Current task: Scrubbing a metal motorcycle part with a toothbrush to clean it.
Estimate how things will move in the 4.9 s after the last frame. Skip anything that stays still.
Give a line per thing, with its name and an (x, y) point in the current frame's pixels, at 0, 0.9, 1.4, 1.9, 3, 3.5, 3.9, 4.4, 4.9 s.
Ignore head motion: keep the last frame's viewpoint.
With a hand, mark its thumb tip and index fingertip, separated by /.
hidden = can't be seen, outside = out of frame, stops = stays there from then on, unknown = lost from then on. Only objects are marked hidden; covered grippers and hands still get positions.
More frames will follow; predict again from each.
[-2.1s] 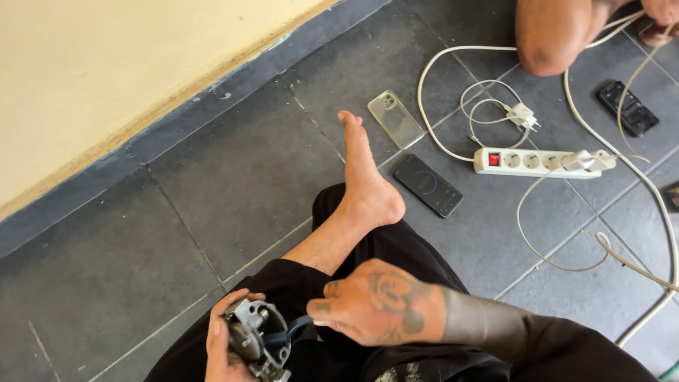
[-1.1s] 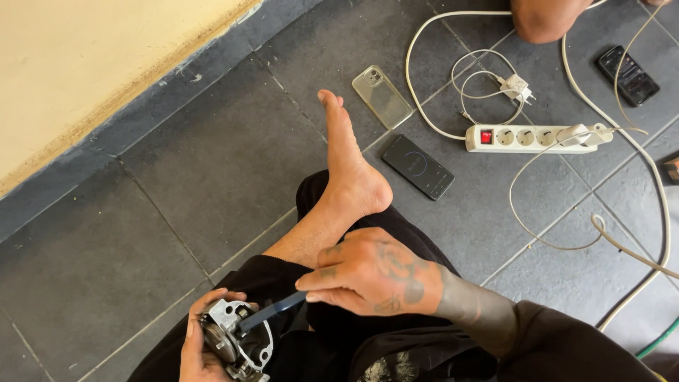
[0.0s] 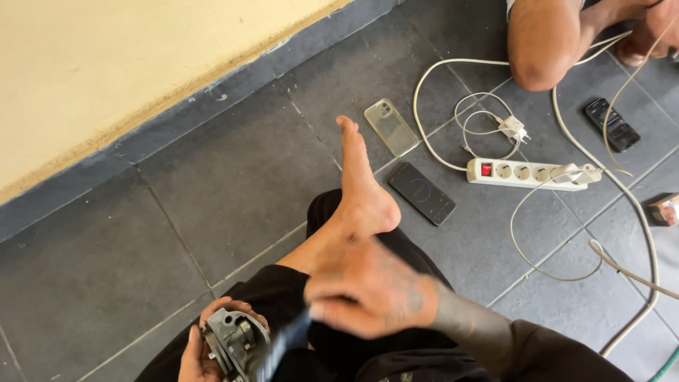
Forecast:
gray metal motorcycle part: (236, 344) (235, 335) (255, 337) (259, 329) (254, 337) (252, 337) (254, 340) (253, 342) (255, 336)
dark blue toothbrush: (295, 328) (288, 323) (279, 301) (298, 286) (307, 301) (303, 313) (305, 322) (305, 310) (302, 259)
left hand: (194, 320)/(227, 302) (195, 325)/(228, 301) (208, 316)/(238, 289) (215, 307)/(241, 286) (213, 314)/(240, 293) stops
right hand: (311, 296)/(319, 293) (285, 318)/(301, 300) (283, 305)/(306, 277) (301, 289)/(303, 266) (306, 297)/(323, 277) (300, 306)/(317, 282) (298, 317)/(313, 288) (300, 304)/(317, 280) (302, 272)/(317, 256)

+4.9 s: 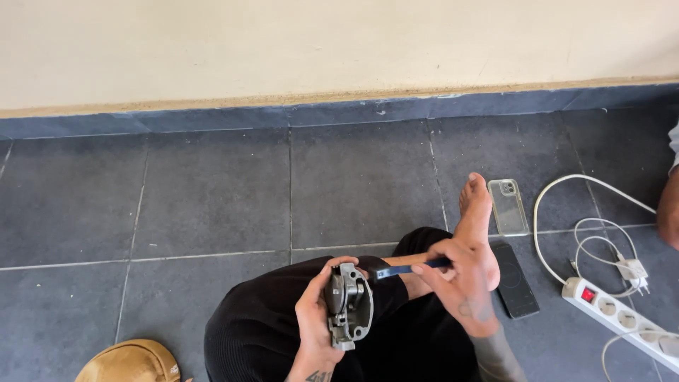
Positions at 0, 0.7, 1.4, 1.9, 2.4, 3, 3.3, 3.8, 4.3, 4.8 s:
gray metal motorcycle part: (349, 305) (356, 304) (357, 294) (384, 319) outside outside outside (351, 302) (346, 244) (378, 225)
dark blue toothbrush: (413, 267) (424, 286) (409, 290) (438, 305) (428, 317) outside outside (392, 272) (404, 214) (416, 198)
left hand: (327, 268)/(355, 264) (335, 264)/(361, 262) (340, 259)/(366, 257) (377, 276)/(399, 285) (359, 348)/(377, 359) outside (356, 365)/(350, 350) (333, 256)/(374, 272) (330, 207)/(366, 209) (363, 188)/(394, 189)
right hand: (412, 277)/(423, 273) (421, 285)/(433, 279) (419, 283)/(428, 277) (442, 297)/(450, 293) (446, 290)/(448, 297) outside outside/(452, 371) (391, 285)/(428, 247) (396, 228)/(419, 197) (400, 207)/(423, 184)

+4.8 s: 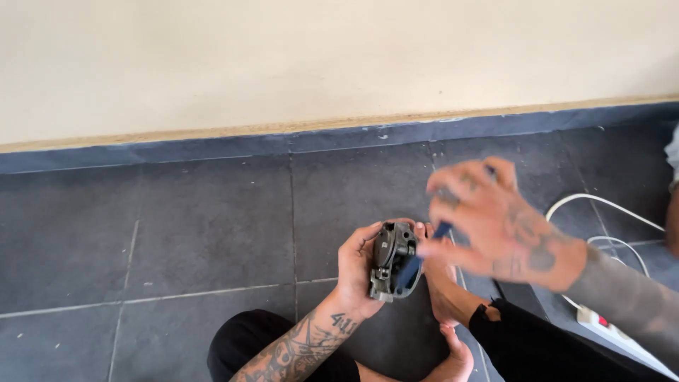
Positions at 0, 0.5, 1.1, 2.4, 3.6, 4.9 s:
gray metal motorcycle part: (396, 261) (385, 240) (373, 252) (382, 261) (367, 251) (319, 243)
dark blue toothbrush: (437, 235) (453, 228) (419, 223) (417, 231) (402, 234) (371, 265)
left hand: (378, 223)/(410, 222) (365, 208)/(394, 202) (360, 218)/(384, 217) (371, 228)/(391, 233) (345, 222)/(369, 216) (310, 242)/(331, 220)
right hand: (422, 245)/(442, 219) (427, 244)/(461, 219) (394, 242)/(433, 211) (385, 242)/(428, 229) (374, 242)/(410, 218) (377, 256)/(402, 284)

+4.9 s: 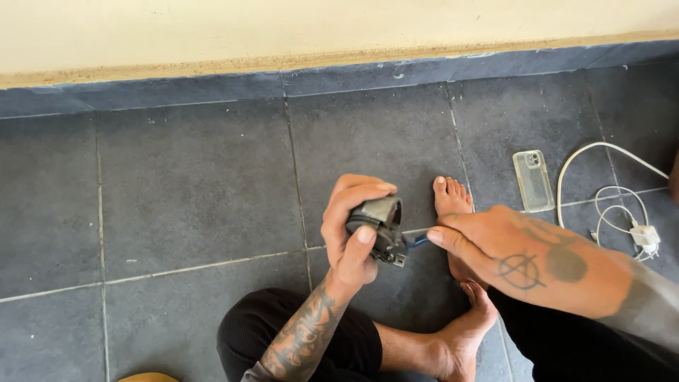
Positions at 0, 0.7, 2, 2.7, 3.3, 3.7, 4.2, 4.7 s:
gray metal motorcycle part: (379, 227) (385, 233) (389, 222) (402, 238) (391, 236) (397, 238) (389, 225) (392, 229)
dark blue toothbrush: (422, 240) (429, 243) (434, 256) (429, 268) (425, 270) (420, 281) (433, 261) (428, 266)
left hand: (370, 228)/(388, 194) (374, 234)/(401, 202) (376, 197)/(400, 177) (397, 215)/(427, 199) (378, 215)/(413, 198) (384, 212)/(419, 199) (371, 199)/(404, 185) (371, 197)/(404, 185)
right hand: (430, 230)/(461, 262) (437, 240)/(465, 256) (447, 260)/(483, 271) (438, 270)/(464, 278) (438, 276)/(474, 278) (433, 285)/(459, 281) (441, 274)/(467, 269) (438, 279)/(463, 267)

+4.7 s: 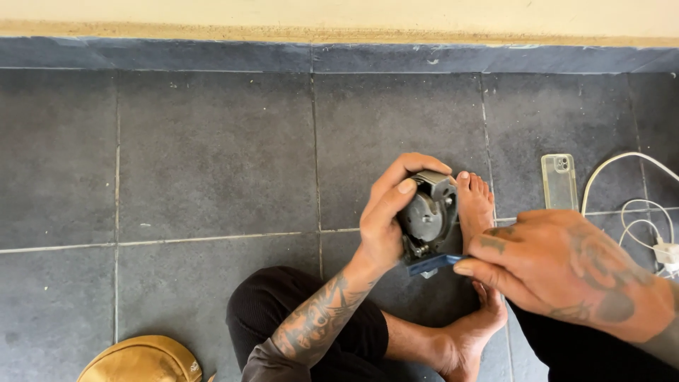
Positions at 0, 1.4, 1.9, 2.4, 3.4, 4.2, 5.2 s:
gray metal motorcycle part: (429, 216) (460, 220) (462, 216) (460, 212) (455, 200) (446, 193) (461, 210)
dark blue toothbrush: (453, 259) (505, 253) (471, 267) (471, 266) (514, 220) (491, 228) (509, 226)
left hand: (411, 181)/(444, 172) (471, 250)/(481, 165) (474, 245)/(484, 170) (475, 241)/(482, 170) (466, 225)/(468, 161) (458, 219)/(456, 152) (474, 234)/(473, 173)
right hand: (464, 273)/(490, 264) (518, 257)/(526, 258) (490, 267)/(497, 253) (482, 269)/(491, 250) (484, 234)/(511, 222) (478, 232)/(517, 225) (494, 232)/(521, 224)

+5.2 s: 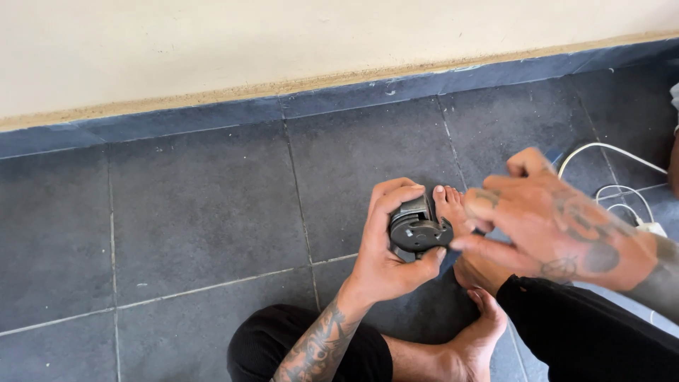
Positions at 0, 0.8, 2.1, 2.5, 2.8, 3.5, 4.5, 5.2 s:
gray metal motorcycle part: (418, 227) (411, 217) (412, 219) (413, 217) (408, 213) (407, 214) (395, 226) (407, 236)
dark blue toothbrush: (474, 233) (455, 247) (457, 241) (455, 240) (448, 252) (453, 259) (525, 197) (538, 178)
left hand: (435, 246)/(419, 192) (430, 239)/(410, 183) (429, 240)/(412, 182) (430, 236)/(411, 181) (428, 238)/(409, 180) (425, 233)/(404, 181) (417, 237)/(390, 196) (384, 224)/(408, 183)
right hand: (461, 242)/(485, 230) (455, 241)/(488, 234) (452, 240)/(495, 241) (455, 231)/(497, 235) (452, 240)/(485, 237) (451, 246)/(492, 247) (486, 216)/(509, 204) (486, 204)/(506, 194)

